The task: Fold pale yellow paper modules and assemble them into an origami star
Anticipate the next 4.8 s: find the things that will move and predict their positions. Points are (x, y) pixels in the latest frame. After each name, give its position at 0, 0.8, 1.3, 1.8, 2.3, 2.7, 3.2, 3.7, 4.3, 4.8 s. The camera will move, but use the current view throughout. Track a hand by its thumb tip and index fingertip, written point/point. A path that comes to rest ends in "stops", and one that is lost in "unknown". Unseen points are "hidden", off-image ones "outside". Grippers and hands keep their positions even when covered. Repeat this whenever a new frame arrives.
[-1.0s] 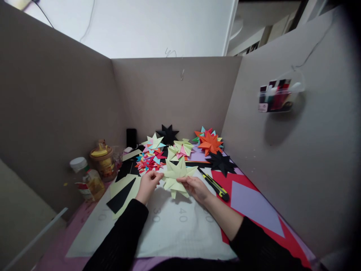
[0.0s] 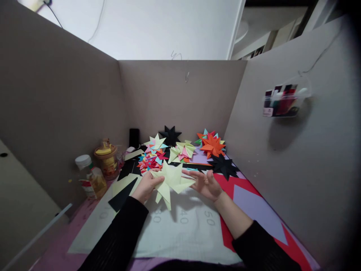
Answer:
pale yellow origami star: (175, 183) (174, 189) (215, 162) (213, 163) (212, 164) (188, 160) (182, 164) (175, 170) (174, 172) (174, 175)
pale yellow folded paper module: (175, 153) (175, 153) (175, 153) (175, 152) (168, 153) (177, 171) (174, 187) (164, 176) (164, 177) (165, 180)
right hand: (209, 170)/(190, 175) (186, 197)/(175, 188) (216, 175)/(214, 162) (215, 177)/(212, 163) (214, 177)/(212, 165) (186, 173)/(190, 160) (178, 179)/(182, 164) (178, 186)/(176, 170) (181, 189)/(175, 174) (184, 192)/(176, 177)

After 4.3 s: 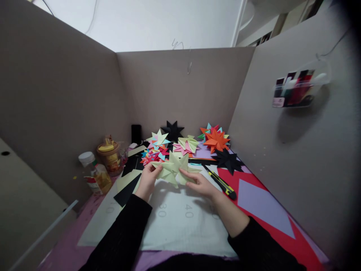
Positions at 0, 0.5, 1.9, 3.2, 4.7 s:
pale yellow origami star: (178, 168) (178, 171) (175, 173) (175, 177) (175, 179)
pale yellow folded paper module: (168, 173) (169, 176) (169, 181) hidden hidden
left hand: (162, 165)/(161, 164) (167, 169)/(165, 167) (166, 167)/(164, 167) (168, 171)/(167, 170) (168, 172)/(166, 173)
right hand: (185, 185)/(179, 170) (189, 187)/(180, 173) (186, 190)/(177, 175) (183, 193)/(175, 179) (182, 193)/(174, 183)

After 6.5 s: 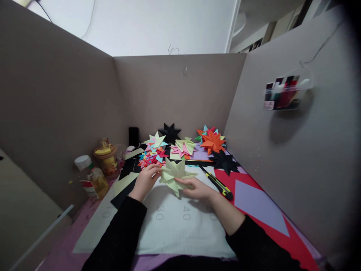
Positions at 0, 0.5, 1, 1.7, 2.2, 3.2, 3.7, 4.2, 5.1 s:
left hand: (161, 172)/(163, 172) (167, 172)/(160, 166) (167, 170)/(161, 168) (156, 166)/(155, 162) (160, 171)/(158, 168) (162, 176)/(163, 173) (161, 174)/(163, 172) (162, 173)/(163, 174) (164, 173)/(164, 175)
right hand: (183, 192)/(173, 179) (178, 192)/(170, 175) (176, 194)/(168, 175) (178, 190)/(172, 173) (181, 196)/(172, 180) (181, 198)/(170, 183) stops

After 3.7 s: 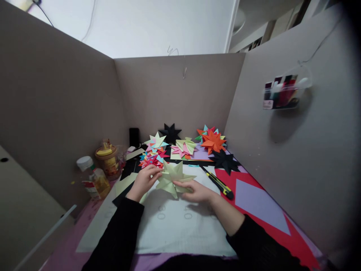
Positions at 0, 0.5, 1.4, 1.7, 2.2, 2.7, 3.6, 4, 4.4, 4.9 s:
pale yellow origami star: (174, 179) (173, 179) (173, 180) (173, 181) (173, 178) (173, 177) (171, 177) (172, 176) (177, 167) (175, 168)
right hand: (182, 197)/(172, 182) (181, 198)/(172, 181) (181, 198)/(172, 181) (180, 200)/(171, 182) (181, 197)/(173, 179) (180, 195)/(173, 176) (181, 195)/(172, 180) (181, 193)/(173, 176) (182, 188)/(177, 168) (181, 191)/(174, 170)

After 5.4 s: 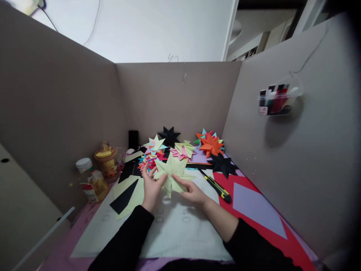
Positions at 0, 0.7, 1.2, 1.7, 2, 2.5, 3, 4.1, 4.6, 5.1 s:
pale yellow origami star: (171, 173) (169, 177) (169, 179) (180, 163) (217, 155) (219, 158) (207, 156) (179, 166) (181, 165) (175, 170)
pale yellow folded paper module: hidden hidden hidden (189, 147) (189, 147) (188, 146) (184, 151) (168, 180) (168, 180) (165, 183)
left hand: (166, 174)/(149, 163) (167, 175)/(161, 169) (168, 176)/(162, 169) (153, 166)/(150, 164) (180, 163)/(177, 161) (186, 147)/(184, 145) (177, 172)/(181, 163) (174, 182)/(165, 169) (168, 176)/(169, 172) (164, 173)/(166, 170)
right hand: (180, 196)/(172, 176) (179, 195)/(172, 178) (178, 191)/(171, 180) (186, 175)/(182, 164) (218, 166)/(216, 156) (221, 169)/(218, 159) (205, 169)/(205, 158) (179, 185)/(178, 168) (178, 183)/(180, 167) (178, 188)/(175, 173)

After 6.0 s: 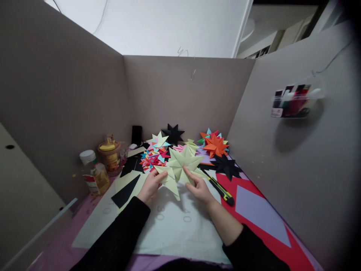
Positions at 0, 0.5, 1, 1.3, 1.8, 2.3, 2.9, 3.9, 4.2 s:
pale yellow origami star: (184, 164) (183, 164) (184, 164) (181, 167) (180, 170) (178, 170) stops
left hand: (168, 172)/(167, 170) (169, 173)/(168, 170) (168, 172)/(166, 170) (168, 172)/(166, 170) (169, 173)/(168, 171) (169, 172)/(168, 168) (167, 171)/(167, 169) (166, 170)/(163, 170) (160, 168)/(159, 175)
right hand: (186, 185)/(183, 167) (185, 185)/(183, 168) (186, 184)/(183, 168) (185, 187)/(181, 171) (184, 189)/(180, 172) (183, 190)/(178, 173) (182, 192)/(177, 174) (180, 190)/(175, 173) (180, 189)/(177, 172)

